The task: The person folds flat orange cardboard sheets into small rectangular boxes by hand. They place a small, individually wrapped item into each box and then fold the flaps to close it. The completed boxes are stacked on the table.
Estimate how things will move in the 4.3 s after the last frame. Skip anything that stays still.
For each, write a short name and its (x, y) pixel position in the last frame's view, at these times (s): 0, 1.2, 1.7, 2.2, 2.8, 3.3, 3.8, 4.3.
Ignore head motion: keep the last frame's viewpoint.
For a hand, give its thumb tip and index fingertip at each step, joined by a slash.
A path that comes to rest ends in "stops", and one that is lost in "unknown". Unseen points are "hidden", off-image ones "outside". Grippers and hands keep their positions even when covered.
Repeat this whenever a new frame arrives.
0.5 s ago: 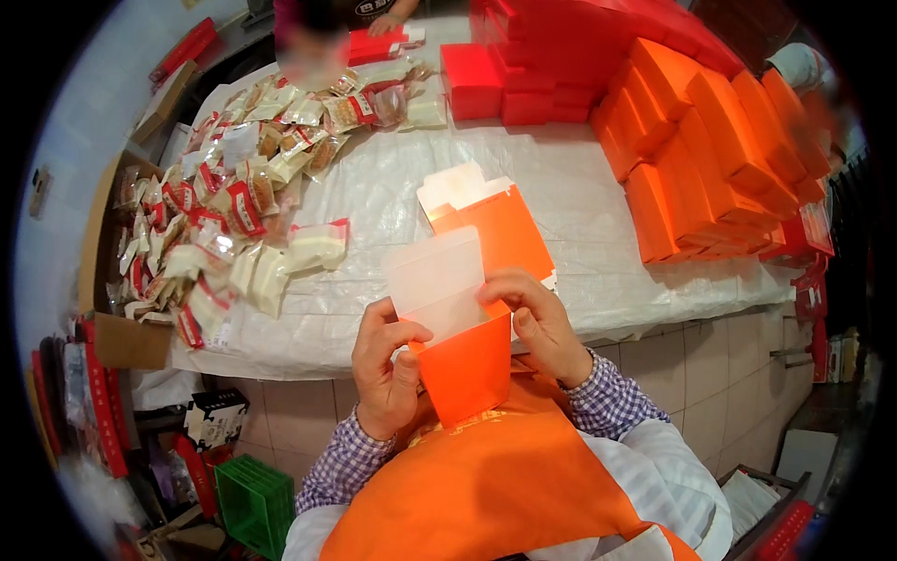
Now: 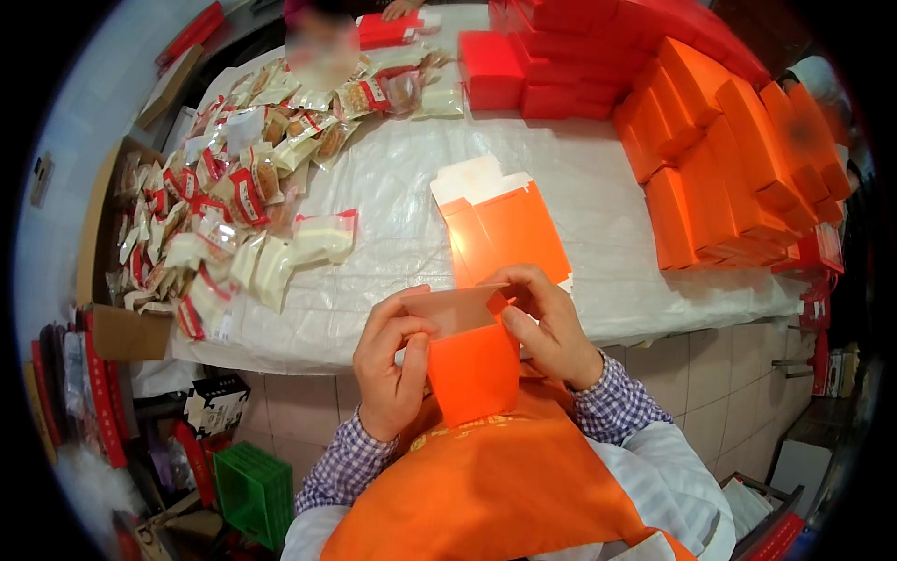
orange cardboard box: (472, 367) (474, 375) (474, 377) (473, 369) (445, 260) (681, 70) (703, 56) (691, 73)
left hand: (418, 336)/(425, 326) (431, 333)/(444, 314) (428, 341)/(446, 321) (457, 360)/(438, 316) (393, 282)/(361, 245) (448, 313)/(435, 273) (439, 335)/(445, 318) (446, 345)/(453, 330)
right hand: (504, 313)/(491, 280) (506, 319)/(487, 303) (505, 325)/(480, 315) (496, 345)/(489, 296) (492, 302)/(493, 254) (705, 114)/(696, 92) (678, 54)/(686, 67) (654, 75)/(659, 63)

